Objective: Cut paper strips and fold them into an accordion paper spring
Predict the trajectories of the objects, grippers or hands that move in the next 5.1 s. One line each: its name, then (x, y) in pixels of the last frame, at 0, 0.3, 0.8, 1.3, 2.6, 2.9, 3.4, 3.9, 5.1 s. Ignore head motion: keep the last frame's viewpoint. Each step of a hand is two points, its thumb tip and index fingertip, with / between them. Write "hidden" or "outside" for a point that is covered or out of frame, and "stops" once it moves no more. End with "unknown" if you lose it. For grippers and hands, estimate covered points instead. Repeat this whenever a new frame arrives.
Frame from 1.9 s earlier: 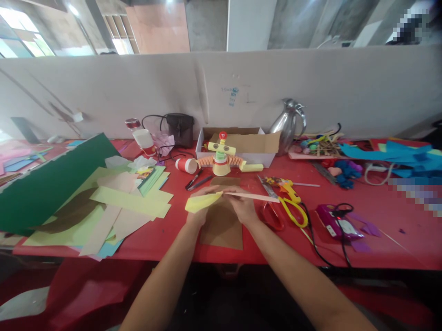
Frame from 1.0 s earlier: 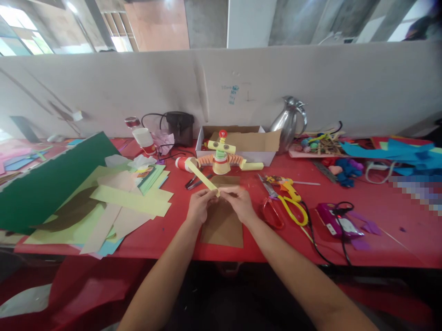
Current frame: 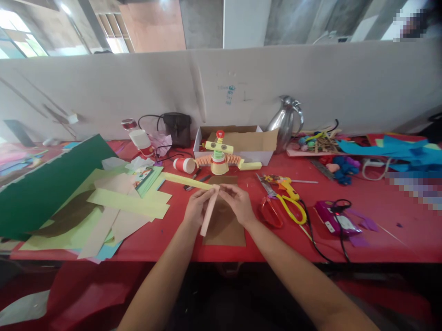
yellow and pink interfolded paper strips: (215, 188) (218, 191) (219, 192) (219, 191) (220, 191) (222, 191) (221, 194) (222, 196) (222, 192)
right hand: (221, 193)/(220, 185) (222, 191)/(221, 188) (222, 191)/(221, 188) (223, 191)/(220, 187) (222, 191)/(222, 194) (223, 190)/(224, 194) (220, 195)/(225, 199) (220, 198)/(221, 197) (221, 193)/(222, 191)

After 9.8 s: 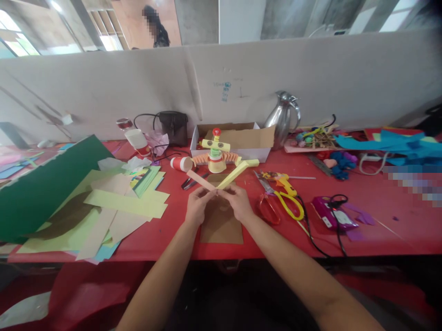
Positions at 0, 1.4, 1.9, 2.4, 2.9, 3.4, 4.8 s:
right hand: (218, 191)/(220, 192) (218, 193)/(213, 189) (217, 192)/(217, 183) (218, 191)/(216, 187) (217, 192)/(218, 191) (219, 190)/(218, 191) (219, 193)/(221, 194)

